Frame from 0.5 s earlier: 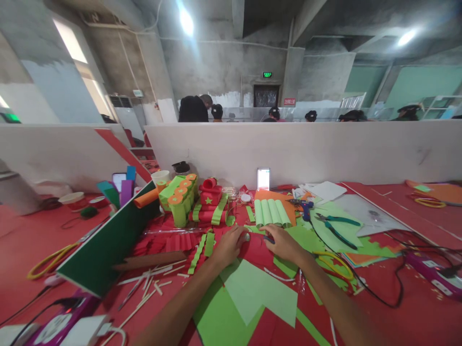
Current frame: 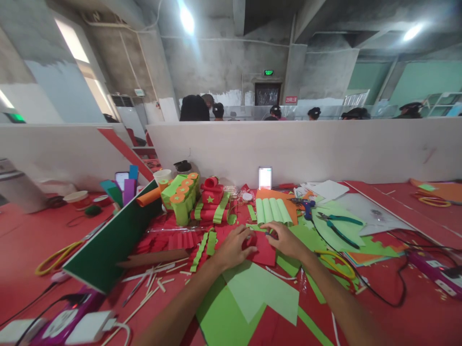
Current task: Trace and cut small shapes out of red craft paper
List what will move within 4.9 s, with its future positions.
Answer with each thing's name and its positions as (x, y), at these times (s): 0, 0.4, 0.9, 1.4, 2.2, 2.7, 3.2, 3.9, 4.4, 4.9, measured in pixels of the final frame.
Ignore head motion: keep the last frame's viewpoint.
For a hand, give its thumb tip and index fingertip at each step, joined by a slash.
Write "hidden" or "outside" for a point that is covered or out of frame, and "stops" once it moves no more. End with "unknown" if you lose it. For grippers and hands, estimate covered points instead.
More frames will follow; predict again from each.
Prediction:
red craft paper sheet: (260, 250) (259, 251) (258, 250) (248, 264) (241, 247) (248, 242) (251, 224) (236, 203) stops
scissors with red and yellow handles: (332, 262) (332, 262) (332, 262) (332, 262) (332, 262) (321, 261) (318, 258) (256, 243) (259, 246) (253, 245)
left hand: (257, 250)/(256, 240) (253, 257)/(249, 251) (248, 249)/(247, 248) (235, 229)/(238, 226) (242, 233)/(239, 228) (242, 230)/(239, 225) (241, 226)/(237, 217) (235, 214)/(233, 214) (232, 215)/(231, 213) (237, 214)/(237, 213)
right hand: (269, 238)/(260, 229) (267, 237)/(258, 230) (267, 241)/(259, 230) (265, 247)/(257, 243) (276, 220)/(271, 219) (325, 265)/(315, 249) (331, 268)/(317, 253) (257, 245)/(247, 241) (255, 239)/(257, 249) (250, 237)/(251, 247)

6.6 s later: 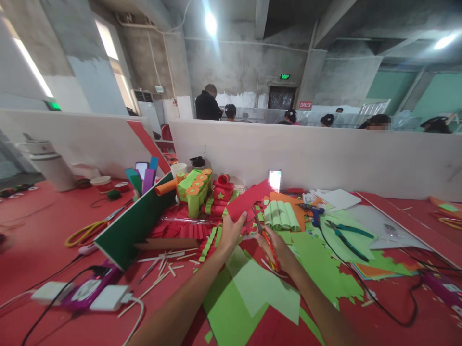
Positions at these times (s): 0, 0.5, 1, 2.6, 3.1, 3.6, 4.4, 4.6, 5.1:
red craft paper sheet: (249, 200) (250, 202) (252, 203) (257, 207) (260, 210) (262, 209) (258, 205) (257, 204) (263, 213)
left hand: (249, 212)/(247, 211) (249, 212)/(248, 209) (251, 213)/(250, 215) (252, 216)/(250, 215) (252, 220)/(251, 220) (252, 221)/(249, 219) (250, 215)/(248, 209) (250, 215)/(248, 211) (251, 221)/(250, 219)

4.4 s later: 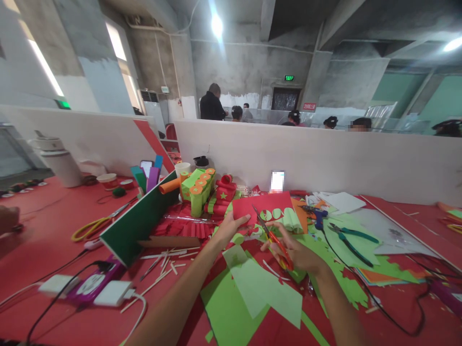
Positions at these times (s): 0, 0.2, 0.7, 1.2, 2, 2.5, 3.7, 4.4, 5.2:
red craft paper sheet: (261, 206) (260, 205) (266, 214) (266, 215) (261, 211) (260, 213) (254, 211) stops
left hand: (253, 215)/(251, 210) (252, 216)/(251, 211) (253, 221)/(252, 220) (253, 221)/(250, 219) (252, 214)/(253, 227) (254, 215)/(250, 230) (255, 218)/(249, 227) stops
right hand: (271, 246)/(267, 230) (270, 243)/(264, 225) (273, 242)/(265, 223) (272, 239)/(263, 227) (261, 241)/(258, 223) (263, 240)/(258, 228) stops

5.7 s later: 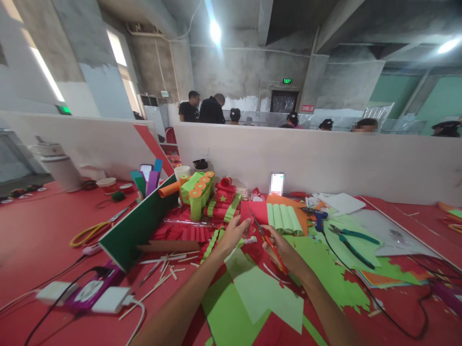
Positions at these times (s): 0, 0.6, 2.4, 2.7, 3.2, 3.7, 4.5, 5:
red craft paper sheet: (253, 212) (256, 216) (253, 207) (241, 206) (248, 214) (191, 247) (260, 223) (255, 222)
scissors with red and yellow handles: (266, 241) (269, 242) (267, 241) (269, 251) (290, 270) (304, 234) (282, 246) (280, 250)
left hand: (253, 219)/(247, 228) (255, 224)/(247, 232) (248, 217)/(249, 226) (238, 211)/(234, 222) (239, 208)/(234, 205) (211, 214)/(214, 226) (263, 225)/(256, 229) (254, 218)/(247, 221)
right hand: (262, 242)/(259, 230) (266, 247)/(260, 233) (271, 247)/(258, 230) (277, 260)/(258, 239) (348, 273)/(288, 261) (333, 232)/(287, 223) (293, 244)/(271, 249) (281, 245)/(268, 248)

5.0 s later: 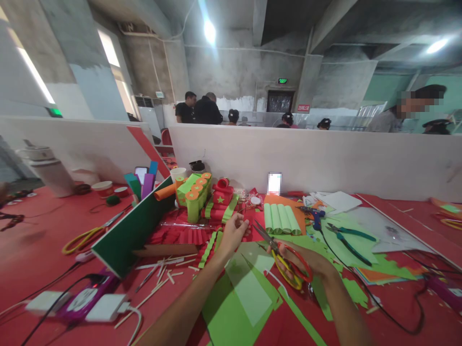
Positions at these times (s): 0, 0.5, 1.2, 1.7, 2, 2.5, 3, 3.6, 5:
scissors with red and yellow handles: (279, 251) (269, 250) (269, 247) (269, 245) (269, 243) stops
right hand: (279, 245)/(266, 249) (265, 245)/(257, 249) unknown

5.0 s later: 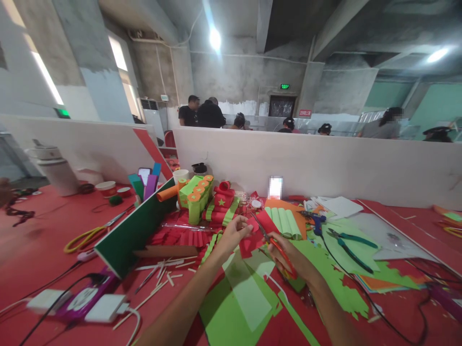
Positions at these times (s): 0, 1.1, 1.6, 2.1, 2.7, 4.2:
red craft paper sheet: (257, 230) (256, 231) (256, 232) (255, 231) (250, 241) (249, 238)
left hand: (255, 226)/(249, 224) (255, 225)/(252, 229) (254, 226)/(253, 232) (253, 225)/(250, 230) (254, 231)/(252, 234) (252, 222)/(249, 229)

